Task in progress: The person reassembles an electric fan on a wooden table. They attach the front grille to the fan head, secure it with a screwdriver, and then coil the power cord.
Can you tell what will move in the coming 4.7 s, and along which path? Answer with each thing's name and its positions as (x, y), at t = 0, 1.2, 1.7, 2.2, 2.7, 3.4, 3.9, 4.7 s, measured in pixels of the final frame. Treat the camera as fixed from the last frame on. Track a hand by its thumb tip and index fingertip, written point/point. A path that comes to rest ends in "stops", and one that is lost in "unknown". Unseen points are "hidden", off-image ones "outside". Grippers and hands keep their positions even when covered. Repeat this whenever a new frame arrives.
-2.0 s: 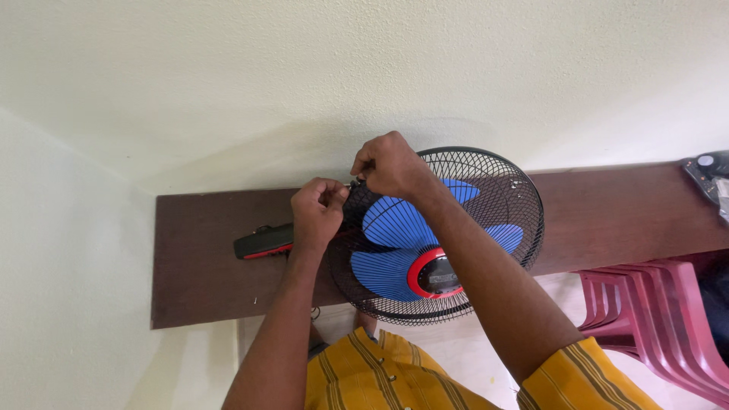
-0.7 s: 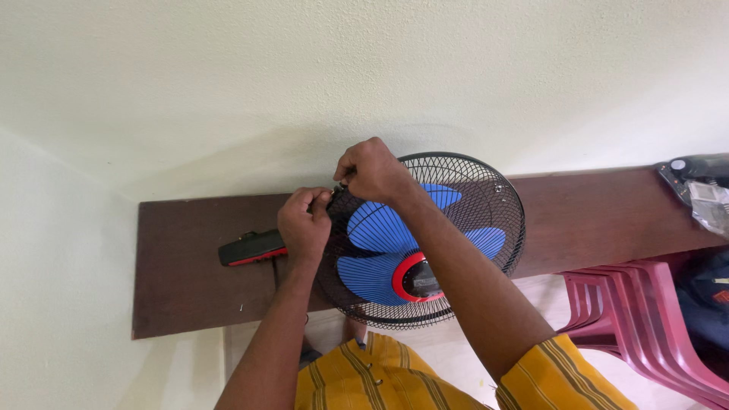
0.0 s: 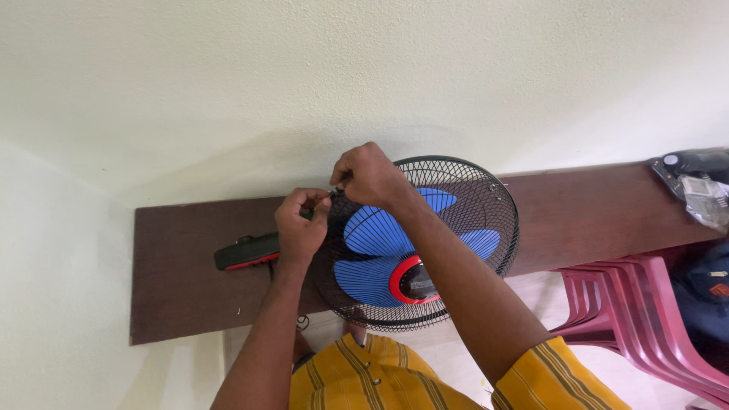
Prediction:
electric fan with blue blades: (411, 245) (414, 247) (413, 248) (421, 234) stops
green and yellow screwdriver: (320, 199) (324, 201) (314, 199) (329, 187) (340, 177) (386, 162) (401, 155) (452, 157)
left hand: (328, 199)/(323, 195) (325, 201)/(324, 196) (312, 202)/(313, 199) (333, 189)/(332, 179) (344, 175)/(342, 166) (393, 166)/(388, 151) (395, 160)/(388, 141) (443, 152)/(440, 139)
right hand: (347, 180)/(334, 179) (349, 182)/(337, 183) (348, 184)/(336, 183) (336, 178)/(330, 167) (347, 165)/(344, 157) (416, 146)/(417, 138) (439, 153)/(438, 143) (477, 157)/(473, 147)

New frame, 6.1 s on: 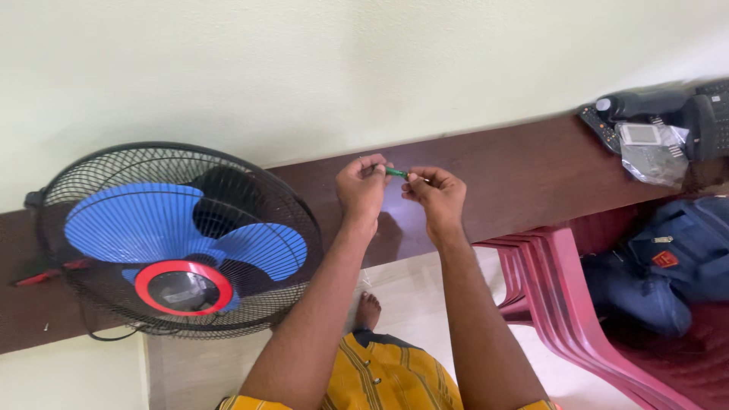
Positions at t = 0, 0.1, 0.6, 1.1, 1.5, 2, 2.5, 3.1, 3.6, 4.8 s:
electric fan with blue blades: (182, 245) (182, 245) (182, 245) (182, 245) (182, 245) (182, 245) (187, 269) (206, 259) (202, 251) (243, 232)
green and yellow screwdriver: (396, 172) (403, 175) (395, 189) (396, 185) (397, 184) (396, 197) (396, 197) (396, 197) (396, 197) hidden
left hand: (382, 167)/(384, 159) (389, 172)/(389, 160) (386, 181)/(384, 179) (380, 178)/(384, 179) (376, 179)/(375, 172) (347, 161)/(341, 140) (149, 215)/(140, 201) (109, 268)/(98, 255) (104, 263)/(97, 252) (136, 265)/(142, 261)
right hand: (412, 175)/(411, 172) (417, 180)/(417, 178) (406, 196)/(404, 191) (406, 191)/(405, 188) (408, 186)/(406, 185) (349, 167)/(338, 172) (272, 185)/(275, 183) (334, 199)/(333, 214) (339, 197)/(341, 233) (304, 187)/(347, 175)

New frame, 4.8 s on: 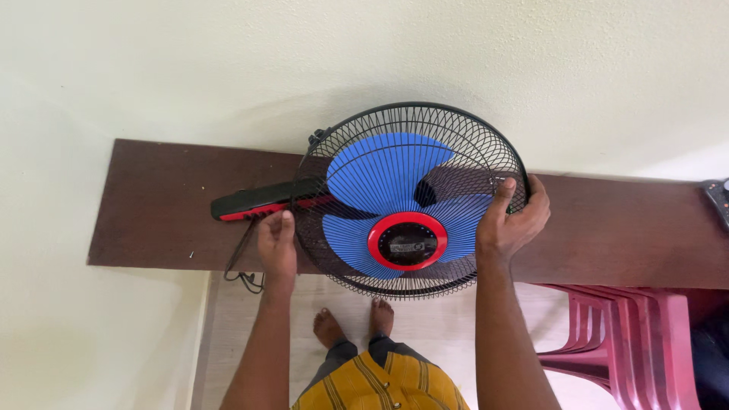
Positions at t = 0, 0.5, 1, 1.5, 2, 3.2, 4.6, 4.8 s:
small silver screw: (191, 254) (191, 254) (191, 254) hidden hidden (252, 168) (581, 173) (540, 190)
left hand: (288, 215)/(284, 213) (267, 270)/(237, 257) (249, 269)/(235, 261) (226, 262)/(211, 252) (221, 260)/(216, 261) (251, 175)/(250, 163) (570, 173)/(568, 170) (529, 189)/(527, 185)
right hand: (508, 179)/(531, 178) (443, 176)/(484, 165) (344, 213)/(354, 198) (267, 248)/(268, 237) (250, 272)/(250, 272) (264, 167)/(264, 168) (570, 175)/(563, 177) (534, 191)/(529, 194)

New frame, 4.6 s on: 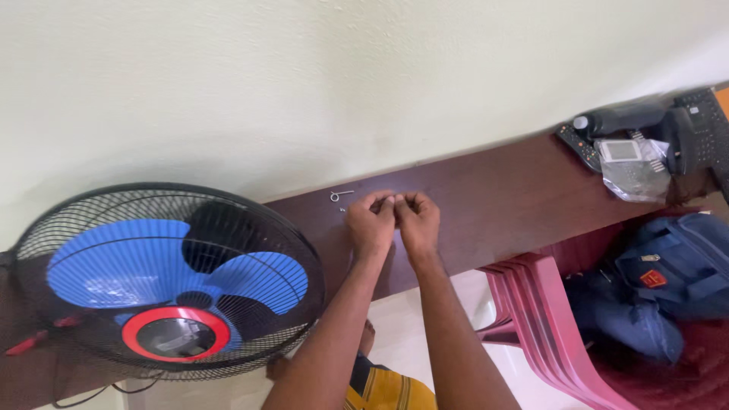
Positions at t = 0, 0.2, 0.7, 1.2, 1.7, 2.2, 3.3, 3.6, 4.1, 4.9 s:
small silver screw: (394, 198) (389, 212) (387, 221) hidden hidden hidden hidden hidden hidden hidden
black power cord: (85, 399) (85, 399) (85, 399) (85, 399) (85, 399) (85, 399) (85, 399) (85, 399) (85, 399) (49, 367)
left hand: (390, 198)/(391, 194) (384, 211)/(383, 207) (381, 224)/(379, 219) (372, 224)/(370, 218) (371, 226)/(369, 218) (373, 220)/(372, 215) outside outside outside (56, 378)/(36, 360)
right hand: (399, 196)/(394, 199) (391, 211)/(389, 215) (388, 218)/(388, 221) (390, 221)/(388, 221) (391, 222)/(387, 219) (387, 216)/(383, 214) (133, 238)/(126, 247) outside (63, 361)/(70, 363) (54, 319)/(56, 330)

